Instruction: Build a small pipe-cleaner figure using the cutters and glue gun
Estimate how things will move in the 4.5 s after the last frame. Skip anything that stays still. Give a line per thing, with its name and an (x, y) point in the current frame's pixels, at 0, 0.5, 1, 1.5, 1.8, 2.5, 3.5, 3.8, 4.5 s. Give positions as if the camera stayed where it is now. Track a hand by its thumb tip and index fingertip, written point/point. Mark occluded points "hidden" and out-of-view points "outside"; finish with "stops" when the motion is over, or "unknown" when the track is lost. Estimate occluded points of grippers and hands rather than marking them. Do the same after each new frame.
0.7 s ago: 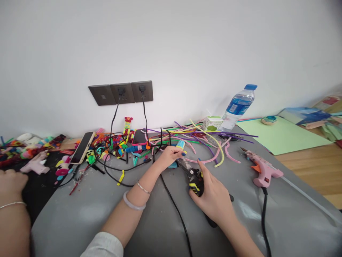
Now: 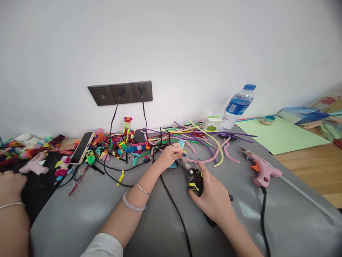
left hand: (189, 152)/(178, 160) (185, 149)/(176, 158) (186, 149)/(180, 158) (181, 145)/(176, 156) (179, 149)/(177, 155) (176, 159)/(175, 158) (174, 158)/(170, 161) (174, 159)/(170, 162) (176, 157)/(175, 160)

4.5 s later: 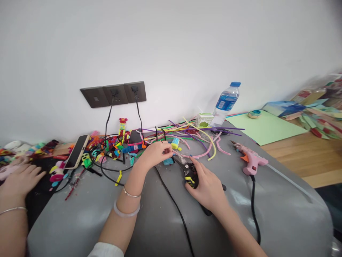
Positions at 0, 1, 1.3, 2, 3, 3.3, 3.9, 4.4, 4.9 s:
left hand: (172, 154)/(171, 157) (169, 153)/(169, 156) (169, 153)/(169, 156) (168, 156)/(169, 158) (174, 154)/(167, 159) (171, 155)/(168, 159) (170, 154)/(166, 161) (169, 153)/(167, 159) (163, 146)/(159, 151)

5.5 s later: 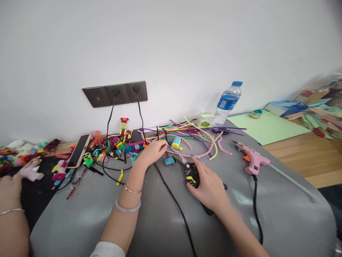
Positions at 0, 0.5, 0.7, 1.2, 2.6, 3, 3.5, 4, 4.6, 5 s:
left hand: (166, 147)/(168, 151) (169, 148)/(170, 154) (173, 153)/(174, 156) (177, 156)/(176, 158) (165, 147)/(165, 148) (170, 151)/(168, 157) (170, 155)/(168, 158) (170, 156)/(168, 160) (163, 146)/(158, 149) (162, 149)/(166, 150)

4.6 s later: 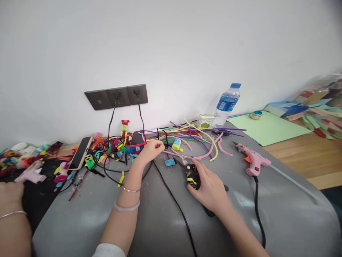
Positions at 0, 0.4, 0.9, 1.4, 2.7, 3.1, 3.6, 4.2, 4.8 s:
black and yellow cutting pliers: (193, 177) (192, 177) (193, 177) (193, 177) (192, 177) (193, 177) (193, 177) (217, 186) (224, 187)
left hand: (164, 147)/(158, 150) (162, 151)/(166, 152) (163, 147)/(164, 150) (165, 153)/(168, 153) (165, 151)/(167, 151) (162, 151)/(163, 151) (161, 149)/(160, 149) (167, 154)/(169, 156) (163, 153)/(166, 154)
right hand: (192, 181)/(190, 159) (192, 181)/(190, 158) (192, 181)/(190, 158) (192, 181)/(190, 158) (192, 181)/(190, 159) (192, 181)/(190, 159) (192, 181)/(189, 160) (224, 183)/(193, 174) (222, 184)/(207, 171)

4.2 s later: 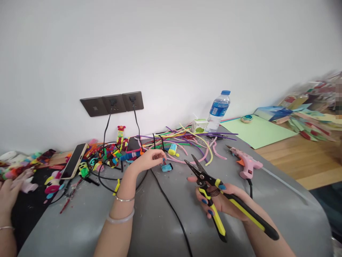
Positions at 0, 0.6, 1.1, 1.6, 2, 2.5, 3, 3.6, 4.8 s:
black and yellow cutting pliers: (213, 191) (221, 191) (219, 194) (219, 192) (218, 191) (220, 184) (199, 162) (196, 164) (196, 164)
light blue pipe-cleaner piece: (167, 168) (167, 168) (167, 168) (167, 168) (167, 168) (167, 168) (167, 168) (167, 168) (161, 146)
black pipe cleaner: (154, 142) (154, 142) (154, 142) (158, 140) (158, 142) (159, 144) (160, 145) (160, 142) (165, 137)
left hand: (164, 160)/(165, 161) (160, 159)/(162, 159) (157, 155)/(159, 155) (157, 150)/(160, 150) (161, 149)/(161, 148) (163, 152)/(164, 151) (166, 150)/(161, 151) (169, 155)/(166, 151) (161, 149)/(162, 141)
right hand: (219, 188)/(190, 179) (218, 188)/(203, 175) (211, 187)/(201, 178) (213, 186)/(203, 176) (212, 187)/(201, 177) (209, 179)/(205, 165) (186, 152)/(187, 145) (168, 141)/(166, 142) (170, 135)/(167, 137)

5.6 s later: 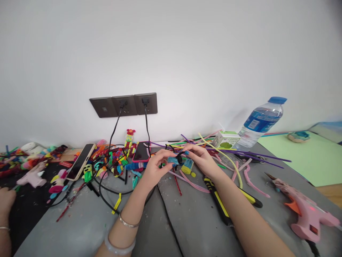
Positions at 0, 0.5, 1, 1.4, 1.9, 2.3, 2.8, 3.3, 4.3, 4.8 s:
light blue pipe-cleaner piece: (173, 161) (170, 158) (168, 156) (167, 155) (168, 160) (174, 165) (180, 170) (175, 161) (173, 160) (172, 159)
black pipe cleaner: (178, 154) (176, 154) (175, 154) (174, 154) (175, 155) (180, 158) (186, 166) (181, 158) (179, 156) (177, 155)
left hand: (174, 163)/(176, 157) (171, 160)/(174, 155) (168, 156)/(171, 152) (167, 156)/(170, 152) (170, 160)/(174, 156) (177, 166)/(179, 163) (181, 170)/(183, 167) (177, 161)/(177, 157) (175, 161)/(174, 160) (172, 161)/(174, 158)
right hand: (185, 151)/(182, 153) (182, 154)/(179, 154) (178, 158)/(177, 158) (181, 161)/(179, 161) (183, 159)/(181, 160) (181, 157)/(184, 158) (184, 159)/(183, 159) (182, 158)/(182, 160) (178, 159)/(178, 162) (179, 160)/(179, 159)

